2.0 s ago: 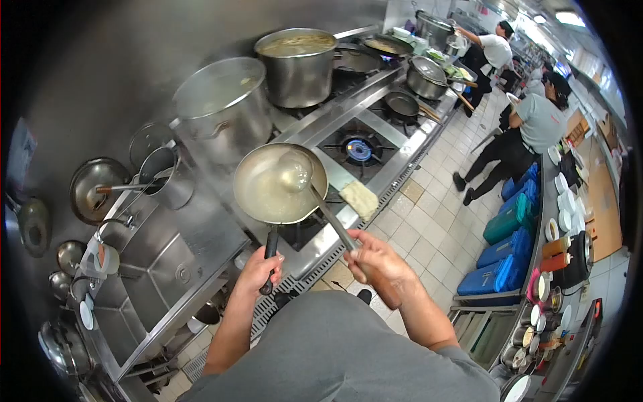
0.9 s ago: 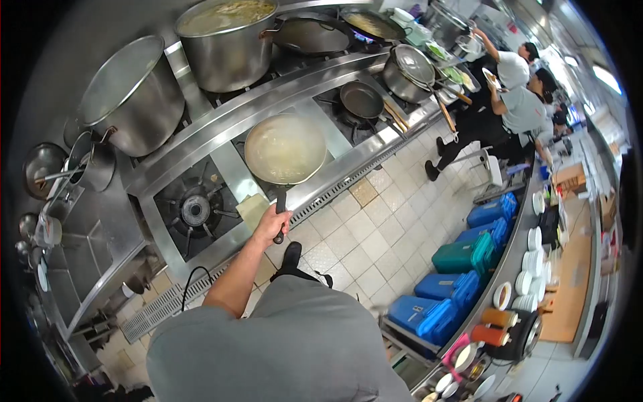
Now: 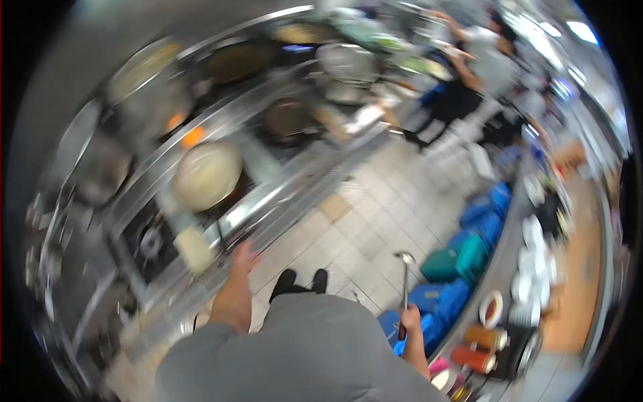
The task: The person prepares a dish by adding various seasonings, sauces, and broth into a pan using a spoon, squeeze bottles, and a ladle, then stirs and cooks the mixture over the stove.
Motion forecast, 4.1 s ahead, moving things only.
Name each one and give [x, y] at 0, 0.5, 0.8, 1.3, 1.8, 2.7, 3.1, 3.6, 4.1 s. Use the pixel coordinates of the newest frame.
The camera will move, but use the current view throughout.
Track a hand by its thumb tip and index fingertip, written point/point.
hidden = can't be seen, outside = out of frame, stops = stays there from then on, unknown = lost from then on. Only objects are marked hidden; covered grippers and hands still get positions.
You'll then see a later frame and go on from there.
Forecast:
steel ladle with wooden handle: [405, 289] [391, 338] [366, 356] [382, 335] [434, 320] [483, 357] [497, 382] outside outside
left hand: [249, 238]/[247, 239] [251, 222]/[254, 227] [256, 227]/[259, 229] [367, 346]/[379, 347] [451, 315]/[444, 314] [500, 356]/[494, 352] [532, 370]/[523, 369] outside outside
right hand: [401, 308]/[402, 304] [383, 345]/[382, 346] [355, 363]/[352, 366] [367, 362]/[369, 358] outside outside outside outside outside

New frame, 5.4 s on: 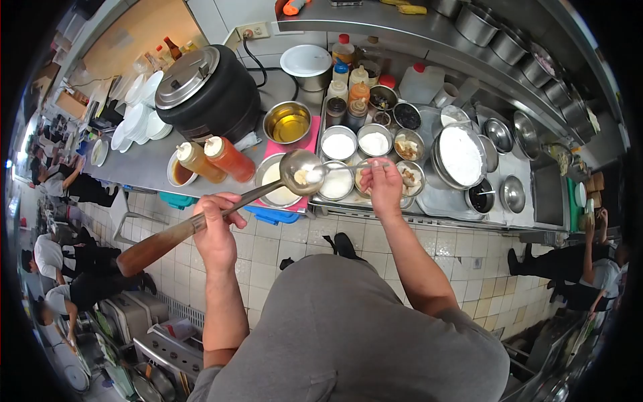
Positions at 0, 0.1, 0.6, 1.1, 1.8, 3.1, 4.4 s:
steel ladle with wooden handle: [229, 208] [230, 209] [225, 207] [212, 217] [206, 220] [229, 379] outside
small metal spoon: [340, 168] [356, 163] [337, 167] [348, 147] [361, 141] hidden hidden
dark sauce squeeze bottle with dark top: [335, 113] [335, 113] [335, 113] [335, 113] [335, 113] [337, 118] outside
left hand: [202, 199]/[227, 204] [204, 199]/[228, 204] [202, 196]/[224, 202] [173, 224]/[199, 222] [154, 238]/[182, 231] outside/[225, 391] outside
right hand: [378, 158]/[371, 159] [378, 155]/[374, 156] [371, 155]/[364, 157] [361, 129]/[357, 134] [384, 130]/[379, 132] [318, 117]/[331, 112] outside

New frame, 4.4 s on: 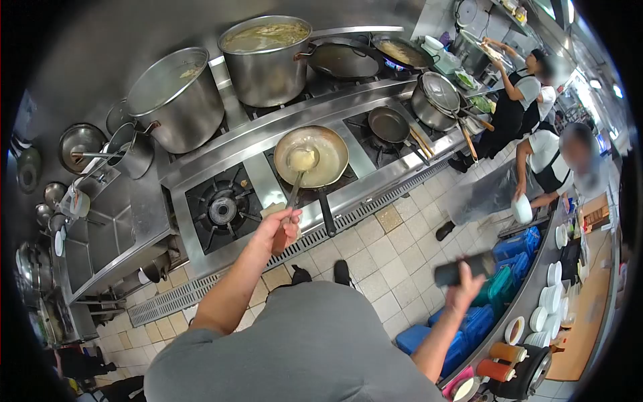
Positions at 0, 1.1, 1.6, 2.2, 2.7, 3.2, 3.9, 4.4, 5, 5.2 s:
steel ladle with wooden handle: [293, 196] [292, 198] [271, 196] [281, 194] [304, 207] [311, 215] [305, 220] [281, 204] [266, 195] [263, 193]
dark sauce squeeze bottle with dark top: [464, 269] [357, 165] [358, 170] [385, 240] outside outside stops
dark sauce squeeze bottle with brownish top: hidden hidden hidden hidden hidden hidden outside [436, 384] [353, 186] [333, 169]
left hand: [289, 204]/[295, 209] [294, 221]/[297, 215] [267, 216]/[272, 213] [277, 218]/[276, 209] [304, 216]/[301, 224] [317, 212]/[316, 220] [305, 232]/[301, 237] [277, 226]/[276, 218] [262, 221]/[262, 219] [261, 214]/[261, 218]
right hand: [464, 262]/[476, 253] [367, 168]/[365, 159] [367, 172]/[367, 165] [377, 238]/[398, 227] outside outside outside outside/[526, 399] [344, 187]/[353, 167] [333, 174]/[336, 161]

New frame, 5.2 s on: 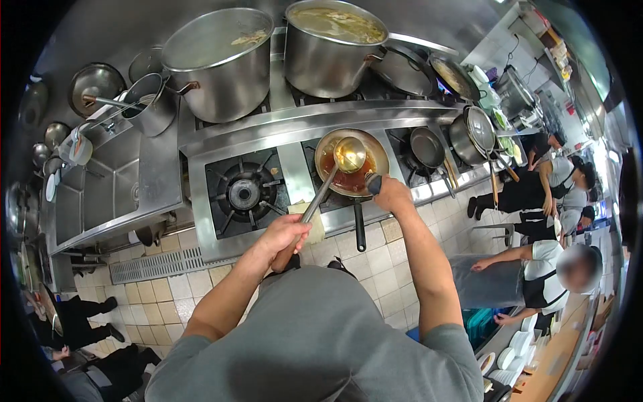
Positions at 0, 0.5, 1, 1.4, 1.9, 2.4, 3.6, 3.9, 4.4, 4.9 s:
steel ladle with wooden handle: [316, 201] [310, 199] [314, 200] [312, 195] [319, 191] [332, 195] hidden hidden [354, 233] [349, 228]
dark sauce squeeze bottle with brownish top: [380, 187] [392, 183] [402, 188] [406, 192] [392, 190] [427, 237] outside outside hidden hidden
left hand: [310, 224]/[309, 228] [306, 216]/[310, 216] [310, 216]/[314, 216] [307, 211]/[312, 210] [311, 207]/[316, 206] [320, 224]/[322, 210] [401, 277]/[396, 266] [395, 253]/[390, 243] [360, 229]/[356, 235] [346, 240]/[343, 241]
right hand: [381, 193]/[386, 180] [399, 188]/[401, 177] [408, 196]/[412, 184] [414, 196]/[415, 189] [396, 197]/[402, 188] [425, 234]/[446, 226] outside outside outside outside

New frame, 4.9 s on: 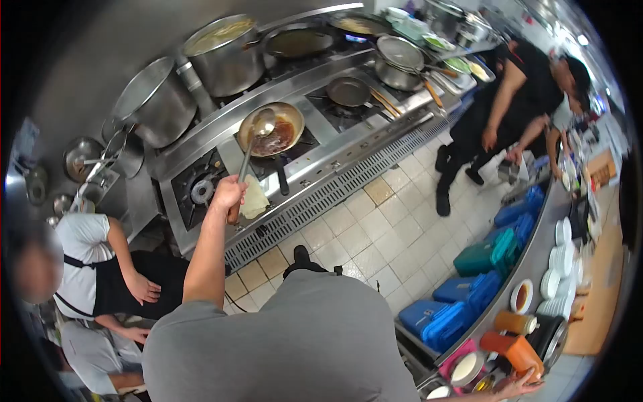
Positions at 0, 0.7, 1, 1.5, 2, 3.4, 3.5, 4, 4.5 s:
steel ladle with wooden handle: [244, 169] [229, 162] [239, 160] [265, 143] stops
orange sauce squeeze bottle: [523, 358] [362, 114] [340, 116] [319, 104] [302, 100] [306, 102] [304, 101] [301, 98] [299, 97]
left hand: [246, 180]/[245, 182] [231, 185]/[232, 176] [246, 181]/[241, 174] [268, 157]/[271, 157] [268, 151]/[274, 151] [258, 151]/[266, 151] stops
right hand: [531, 369]/[541, 374] [371, 106]/[394, 95] [339, 115]/[346, 95] [325, 111]/[324, 97] [317, 99]/[309, 95] [317, 104]/[312, 98] [317, 101]/[311, 97] [312, 96]/[308, 94] [310, 100]/[306, 95]

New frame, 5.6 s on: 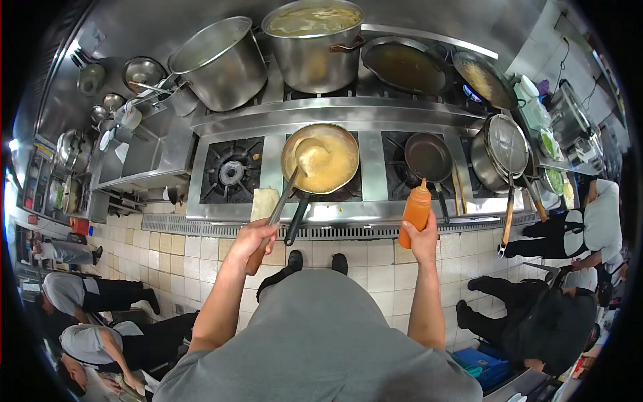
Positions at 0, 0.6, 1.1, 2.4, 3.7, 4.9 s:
steel ladle with wooden handle: [280, 205] [268, 206] [157, 83] [162, 60] [266, 193] hidden
orange sauce squeeze bottle: [415, 214] [410, 206] [387, 217] [397, 232] [426, 315] outside
left hand: [276, 224]/[281, 222] [258, 231]/[262, 222] [150, 97]/[155, 100] [150, 59]/[163, 59] [257, 218]/[259, 199] [290, 260]/[287, 263]
right hand: [405, 221]/[419, 204] [399, 211]/[416, 198] [376, 216]/[397, 206] [389, 229]/[404, 221] [421, 307]/[442, 308] outside

